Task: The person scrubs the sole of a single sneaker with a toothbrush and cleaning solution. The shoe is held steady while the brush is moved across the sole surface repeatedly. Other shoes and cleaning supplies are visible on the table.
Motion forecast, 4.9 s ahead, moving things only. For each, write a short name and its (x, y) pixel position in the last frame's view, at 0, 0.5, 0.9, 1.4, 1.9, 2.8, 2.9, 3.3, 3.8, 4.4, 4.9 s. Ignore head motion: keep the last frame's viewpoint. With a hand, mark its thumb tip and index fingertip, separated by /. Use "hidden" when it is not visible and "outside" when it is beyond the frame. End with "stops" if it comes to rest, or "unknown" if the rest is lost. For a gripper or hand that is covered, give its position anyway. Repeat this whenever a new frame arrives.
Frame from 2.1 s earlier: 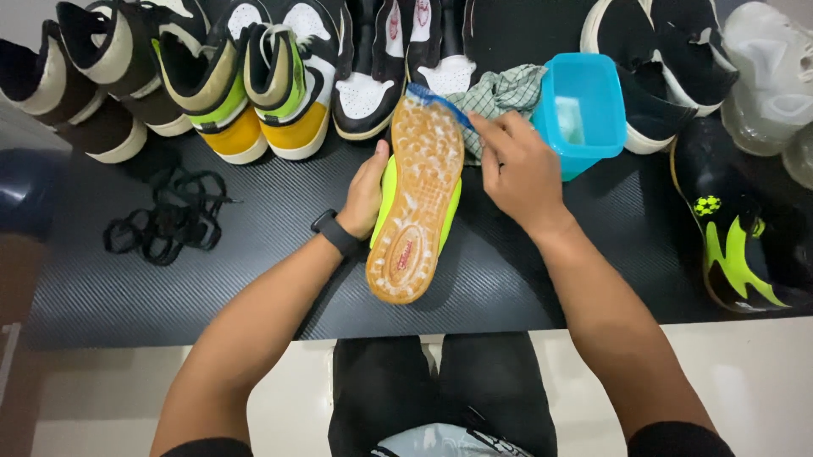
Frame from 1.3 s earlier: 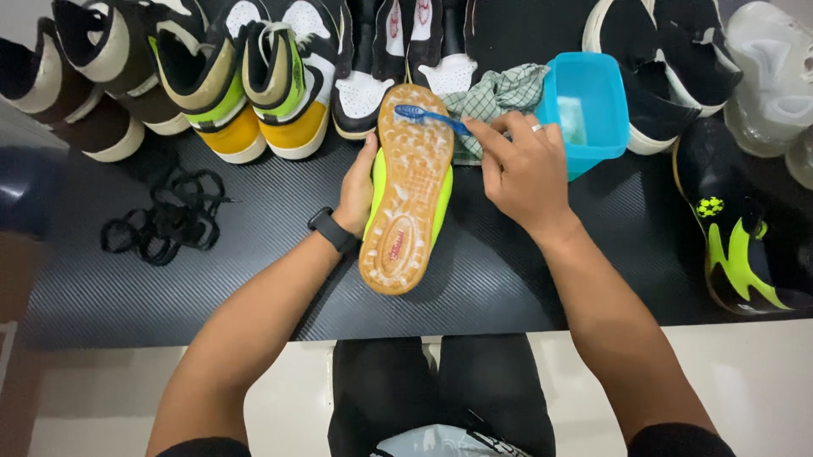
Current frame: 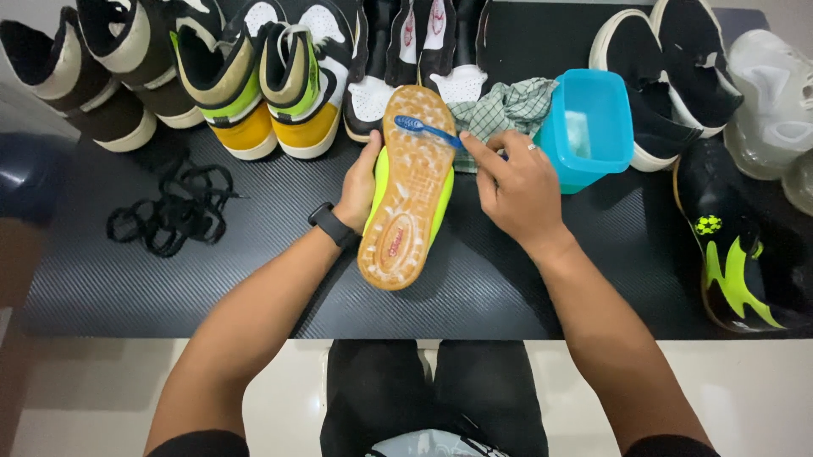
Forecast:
neon green and black sneaker with gum sole: (409, 188) (391, 174) (392, 176) (408, 184) stops
blue toothbrush: (445, 136) (455, 130) (450, 139) (437, 142) (431, 168) (435, 193) (426, 215) (424, 213) (422, 229) (448, 229) (449, 223)
left hand: (379, 139)/(403, 147) (357, 122)/(393, 129) (363, 123)/(391, 131) (375, 132)/(397, 141) (368, 128)/(395, 137) (374, 130)/(396, 136) stops
right hand: (487, 160)/(459, 140) (494, 156)/(473, 140) (492, 162)/(467, 146) (484, 163)/(452, 142) (461, 177)/(450, 164) (453, 187)/(470, 189) (440, 204)/(458, 204) (439, 205)/(460, 203) (433, 218)/(453, 213) (466, 193)/(488, 207) (472, 180)/(490, 206)

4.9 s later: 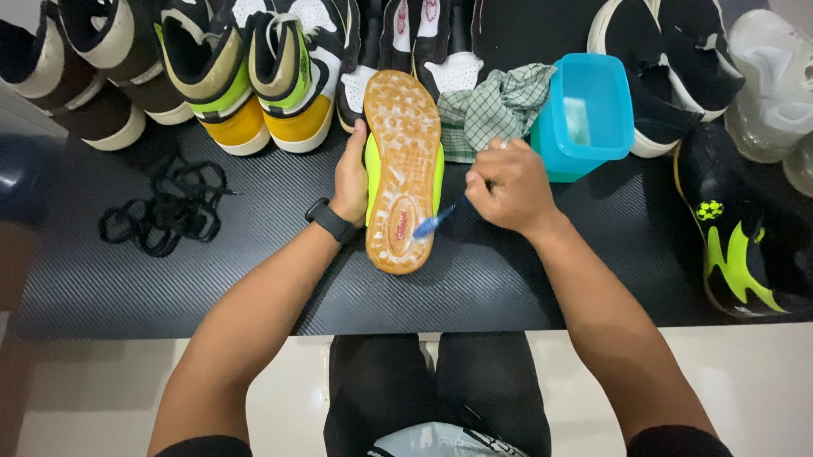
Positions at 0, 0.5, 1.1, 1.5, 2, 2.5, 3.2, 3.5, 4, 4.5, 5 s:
blue toothbrush: (446, 213) (447, 198) (453, 183) (449, 186) (444, 185) (432, 215) (442, 211) (433, 198) (439, 199) (432, 218) (443, 171)
left hand: (366, 123)/(386, 130) (365, 124)/(386, 130) (365, 123)/(386, 130) (367, 125)/(390, 133) (370, 121)/(389, 133) (374, 121)/(397, 135) (367, 125)/(391, 132) (368, 122)/(392, 128) (369, 119)/(394, 126) (372, 116)/(405, 123) (368, 124)/(390, 129)
right hand: (468, 169)/(486, 196) (470, 167)/(488, 189) (482, 160)/(496, 184) (476, 162)/(492, 188) (477, 159)/(489, 191) (459, 178)/(474, 195) (472, 171)/(486, 190) (464, 165)/(481, 185) (470, 161)/(487, 184) (458, 178)/(477, 196) (464, 153)/(487, 176)

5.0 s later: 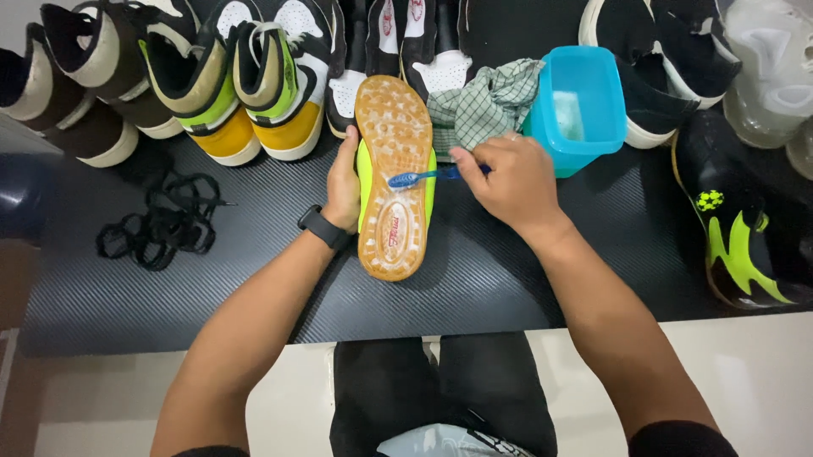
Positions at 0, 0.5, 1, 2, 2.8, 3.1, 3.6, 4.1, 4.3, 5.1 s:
blue toothbrush: (436, 174) (427, 137) (429, 123) (445, 103) (450, 110) (450, 114) (445, 125) (444, 133) (429, 138) (434, 137)
left hand: (358, 129)/(381, 134) (358, 130)/(388, 134) (363, 121)/(385, 131) (371, 132)/(399, 141) (351, 130)/(390, 128) (349, 125)/(383, 126) (347, 125)/(384, 129) (356, 121)/(390, 128) (361, 129)/(384, 145) (353, 126)/(384, 133)
right hand: (456, 154)/(481, 176) (460, 156)/(447, 134) (474, 155)/(444, 130) (482, 138)/(465, 117) (483, 141)/(467, 122) (483, 148)/(463, 120) (489, 152)/(457, 127) (489, 152)/(456, 134) (480, 156)/(444, 138) (486, 156)/(452, 141)

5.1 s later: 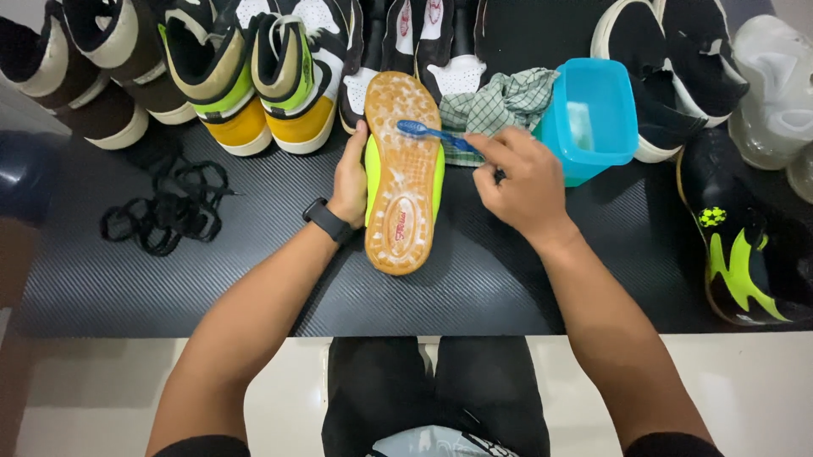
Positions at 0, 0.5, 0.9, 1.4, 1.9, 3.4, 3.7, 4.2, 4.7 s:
neon green and black sneaker with gum sole: (403, 173) (418, 189) (420, 189) (420, 191) (420, 192) (405, 173) (397, 171) stops
blue toothbrush: (446, 137) (447, 125) (441, 124) (442, 129) (440, 127) (461, 115) (456, 114) (439, 128) (458, 135)
left hand: (368, 122)/(396, 131) (384, 126)/(414, 147) (391, 124)/(422, 149) (397, 130)/(420, 163) (399, 132)/(419, 162) (373, 127)/(400, 128) (369, 122)/(396, 122) stops
right hand: (496, 159)/(464, 142) (493, 155)/(464, 129) (490, 155)/(460, 138) (491, 158)/(465, 141) (490, 157)/(462, 139) (496, 149)/(474, 128) (491, 149)/(470, 128) (473, 153)/(456, 139) (490, 151)/(478, 139)

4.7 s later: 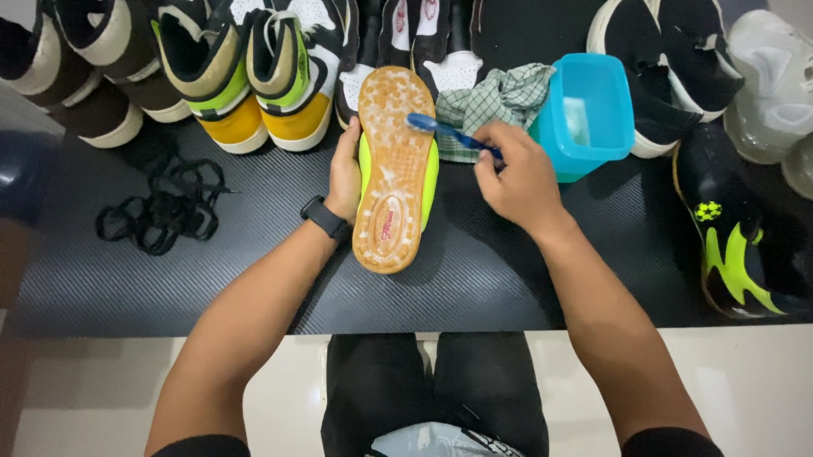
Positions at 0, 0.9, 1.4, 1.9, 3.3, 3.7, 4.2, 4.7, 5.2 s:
neon green and black sneaker with gum sole: (395, 170) (392, 168) (401, 172) (404, 173) (400, 171) (395, 169) (395, 169) (399, 172) (413, 182)
blue toothbrush: (455, 133) (440, 165) (431, 158) (430, 150) (422, 230) (435, 197) (423, 185) (431, 180) (449, 119)
left hand: (361, 121)/(391, 121) (358, 115)/(396, 118) (364, 123)/(394, 129) (366, 122)/(394, 129) (364, 117)/(394, 122) (366, 121)/(391, 121) (363, 119)/(393, 116) (368, 120)/(391, 124) (385, 125)/(405, 145)
right hand: (486, 149)/(474, 137) (480, 167)/(466, 162) (473, 165)/(453, 154) (475, 162)/(446, 153) (459, 209)/(436, 215) (476, 183)/(454, 183) (467, 181)/(447, 176) (477, 174)/(451, 172) (487, 151)/(461, 125)

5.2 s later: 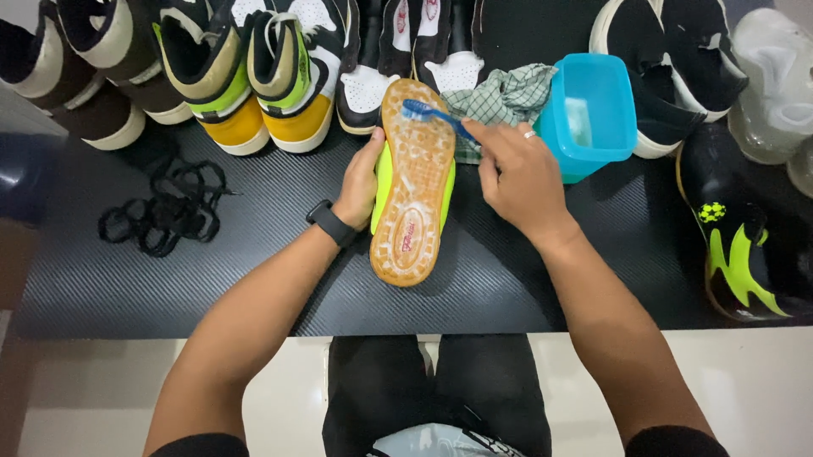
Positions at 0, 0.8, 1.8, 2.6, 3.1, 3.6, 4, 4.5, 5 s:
neon green and black sneaker with gum sole: (413, 183) (421, 195) (420, 196) (418, 196) (416, 191) (414, 187) (408, 187) (401, 176) (389, 170)
blue toothbrush: (450, 119) (467, 108) (455, 116) (448, 121) (440, 129) (441, 155) (454, 119) (443, 143) (454, 122)
left hand: (384, 126)/(405, 145) (405, 138)/(424, 166) (406, 138)/(421, 168) (409, 136)/(422, 172) (397, 123)/(418, 144) (385, 130)/(410, 141) (375, 128)/(407, 141) (364, 123)/(402, 125) (361, 120)/(394, 116)
right hand: (488, 150)/(462, 125) (496, 142)/(479, 116) (490, 146)/(466, 122) (485, 148)/(461, 128) (485, 151)/(456, 133) (484, 160)/(455, 148) (497, 146)/(469, 126) (492, 154)/(460, 143) (496, 145)/(468, 128)

